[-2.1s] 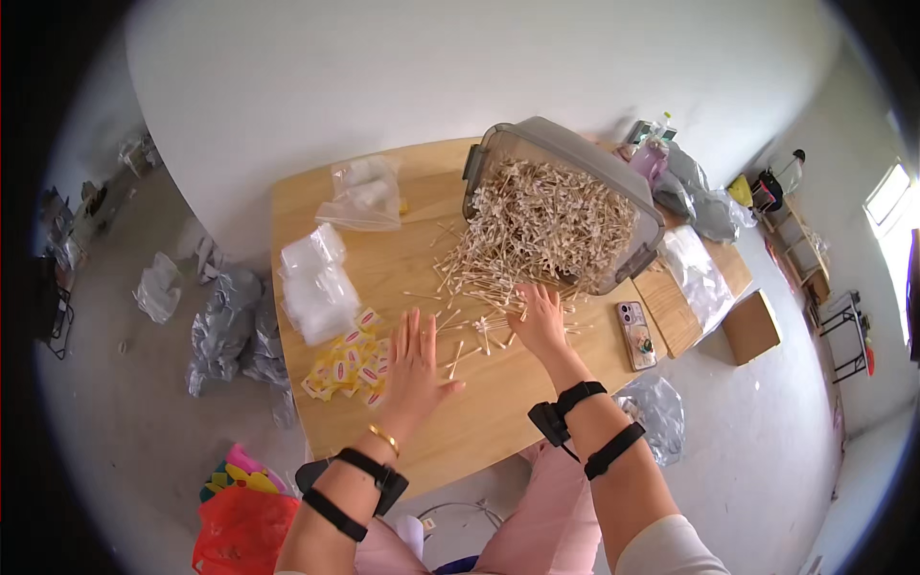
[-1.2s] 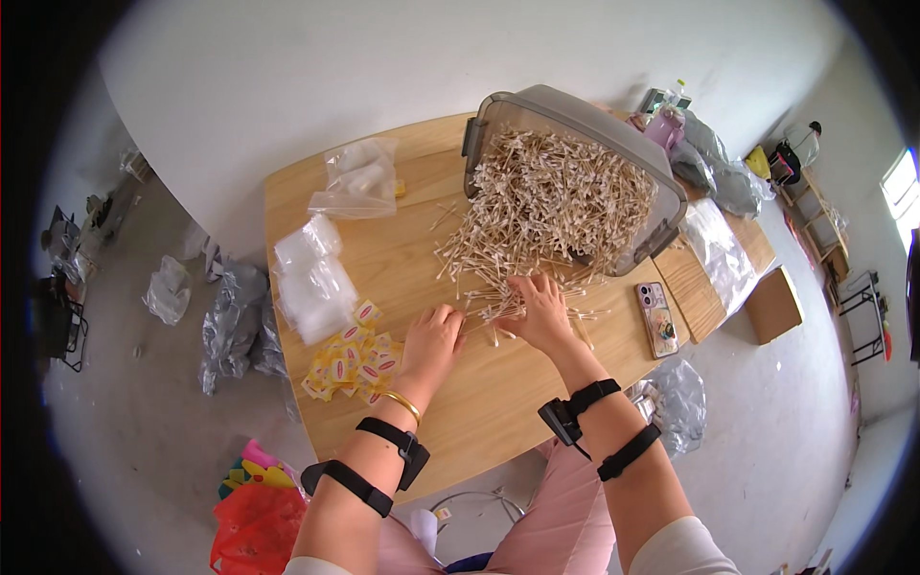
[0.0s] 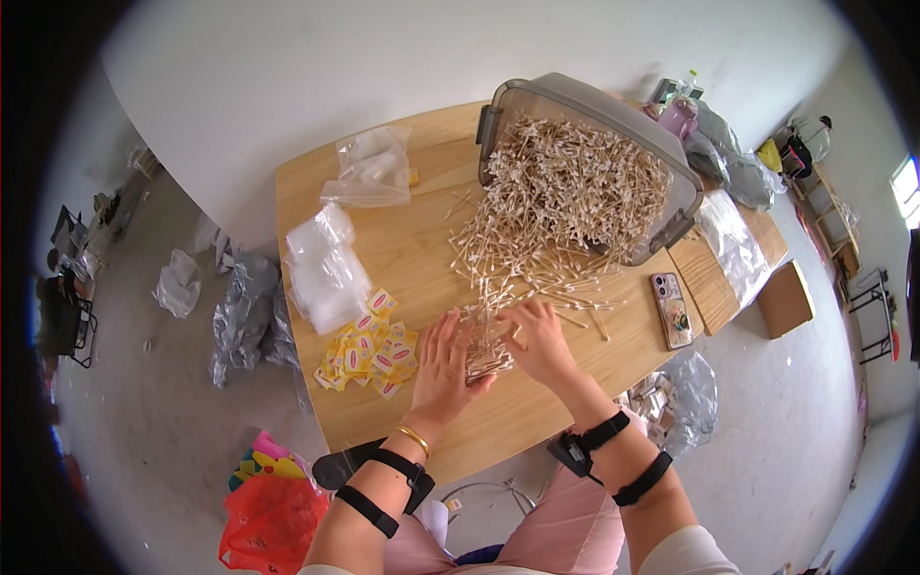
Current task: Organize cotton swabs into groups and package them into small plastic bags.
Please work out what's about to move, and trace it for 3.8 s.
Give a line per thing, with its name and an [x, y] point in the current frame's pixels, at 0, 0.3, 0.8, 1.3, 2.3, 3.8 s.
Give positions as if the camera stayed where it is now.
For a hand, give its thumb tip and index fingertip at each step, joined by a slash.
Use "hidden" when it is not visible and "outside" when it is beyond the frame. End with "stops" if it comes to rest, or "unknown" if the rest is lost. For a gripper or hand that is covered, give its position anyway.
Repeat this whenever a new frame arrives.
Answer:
bunch of cotton swabs: [486, 345] [484, 348] [470, 349] [483, 353] [486, 360] [458, 365]
left hand: [489, 376]/[471, 320] [491, 377]/[471, 323] [493, 382]/[478, 336] [497, 379]/[464, 324] [494, 381]/[474, 339] [409, 367]/[407, 335]
right hand: [508, 339]/[499, 317] [498, 314]/[483, 292] [479, 335]/[473, 319] [508, 340]/[500, 319] [512, 358]/[497, 321] [471, 392]/[475, 330]

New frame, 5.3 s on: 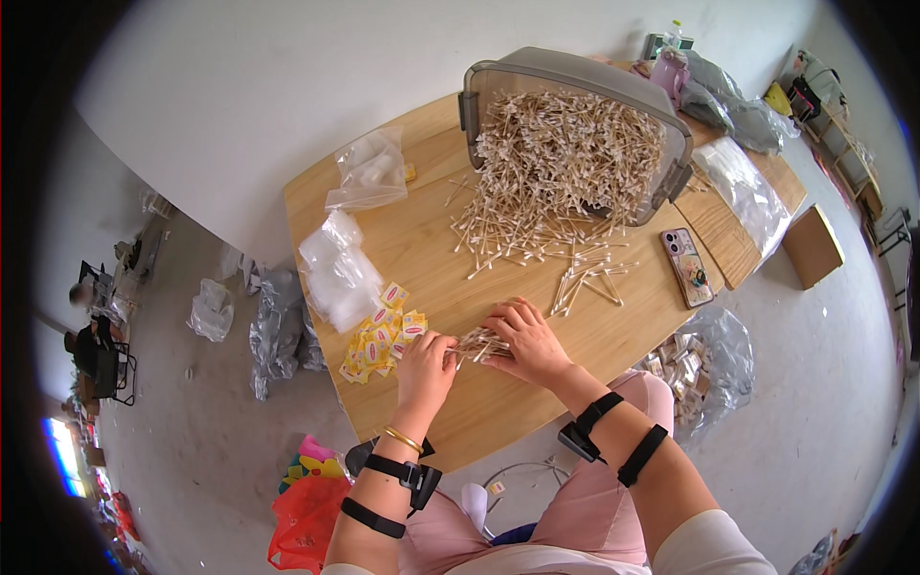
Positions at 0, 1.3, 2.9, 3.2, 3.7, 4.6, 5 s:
bunch of cotton swabs: [479, 345] [494, 327] [507, 345] [505, 348] [505, 344] [503, 345] [496, 348]
left hand: [451, 356]/[451, 346] [489, 351]/[485, 293] [494, 365]/[494, 329] [492, 366]/[494, 335] [495, 362]/[495, 328] [500, 365]/[485, 322] [500, 363]/[481, 319]
right hand: [486, 359]/[486, 323] [506, 355]/[506, 307] [551, 332]/[551, 322] [555, 314]/[557, 309] [555, 305]/[596, 288] [513, 302]/[506, 290] [503, 352]/[492, 333]

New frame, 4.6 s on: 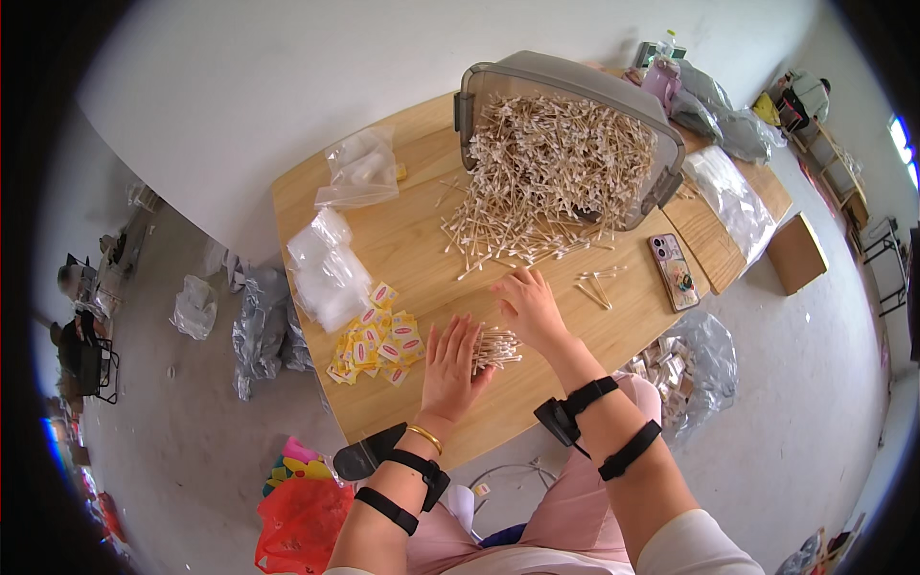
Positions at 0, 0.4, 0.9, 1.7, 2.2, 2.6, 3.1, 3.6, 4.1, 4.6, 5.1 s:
bunch of cotton swabs: [493, 346] [486, 350] [487, 344] [479, 343] [478, 341] [478, 345] [474, 342] [476, 346] [461, 341] [475, 347] [480, 333]
left hand: [490, 367]/[475, 324] [489, 365]/[472, 320] [485, 368]/[469, 321] [486, 374]/[470, 315] [490, 375]/[462, 314] [484, 372]/[460, 307] [482, 368]/[463, 314] [479, 374]/[456, 315] [452, 387]/[426, 333] [480, 383]/[449, 333] [495, 354]/[473, 304]
right hand: [503, 304]/[496, 292] [493, 353]/[482, 335] [483, 356]/[484, 321] [490, 319]/[484, 304] [494, 321]/[494, 306] [495, 363]/[504, 341] [491, 336]/[487, 319] [504, 346]/[503, 332] [460, 369]/[465, 355] [513, 340]/[514, 327] [526, 344]/[527, 334]

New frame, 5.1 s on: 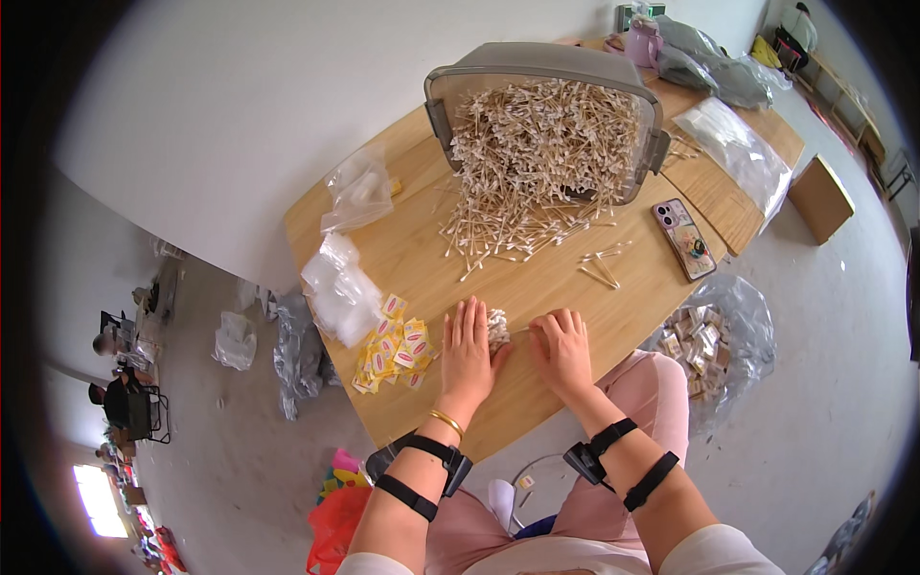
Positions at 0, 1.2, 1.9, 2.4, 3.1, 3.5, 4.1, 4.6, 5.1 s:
left hand: [510, 347]/[480, 302] [530, 378]/[496, 329] [521, 367]/[484, 320] [526, 380]/[490, 328] [509, 403]/[468, 352] [503, 362]/[462, 312] [538, 405]/[506, 361] [521, 364]/[477, 321] [521, 351]/[478, 310]

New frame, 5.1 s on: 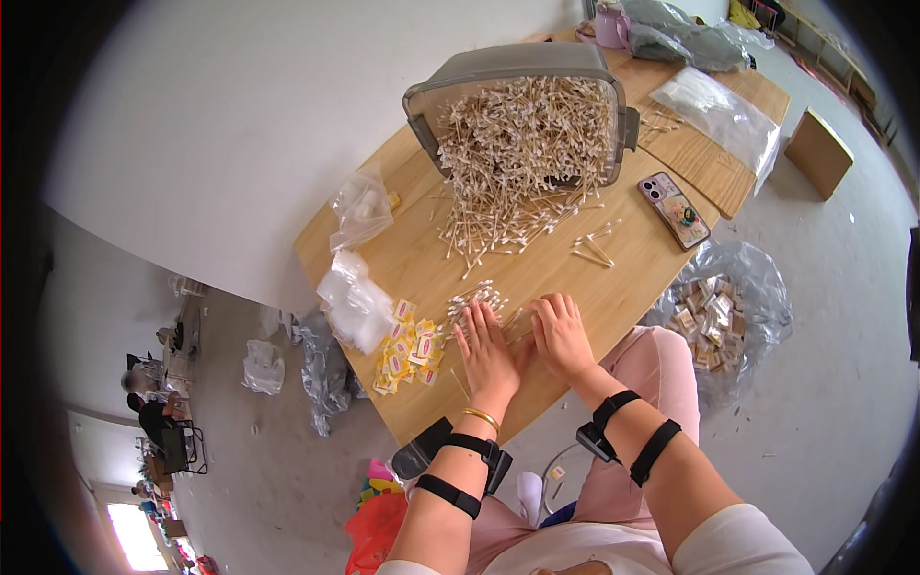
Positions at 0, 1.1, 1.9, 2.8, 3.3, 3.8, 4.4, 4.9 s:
left hand: [528, 341]/[482, 306] [529, 365]/[490, 326] [466, 398]/[456, 400] [521, 355]/[478, 324] [538, 354]/[490, 318] [544, 356]/[492, 326] [552, 377]/[503, 345] [537, 353]/[482, 325]

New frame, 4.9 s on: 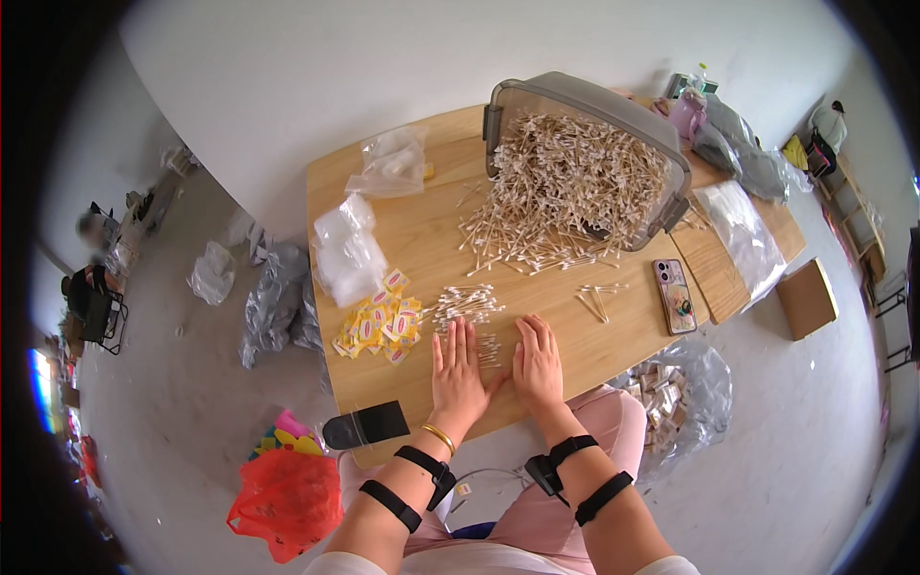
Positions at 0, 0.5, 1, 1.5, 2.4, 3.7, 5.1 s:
right hand: [520, 345]/[522, 321] [522, 346]/[522, 321] [523, 346]/[524, 321] [520, 347]/[522, 323] [506, 325]/[511, 295] [520, 329]/[532, 299] unknown

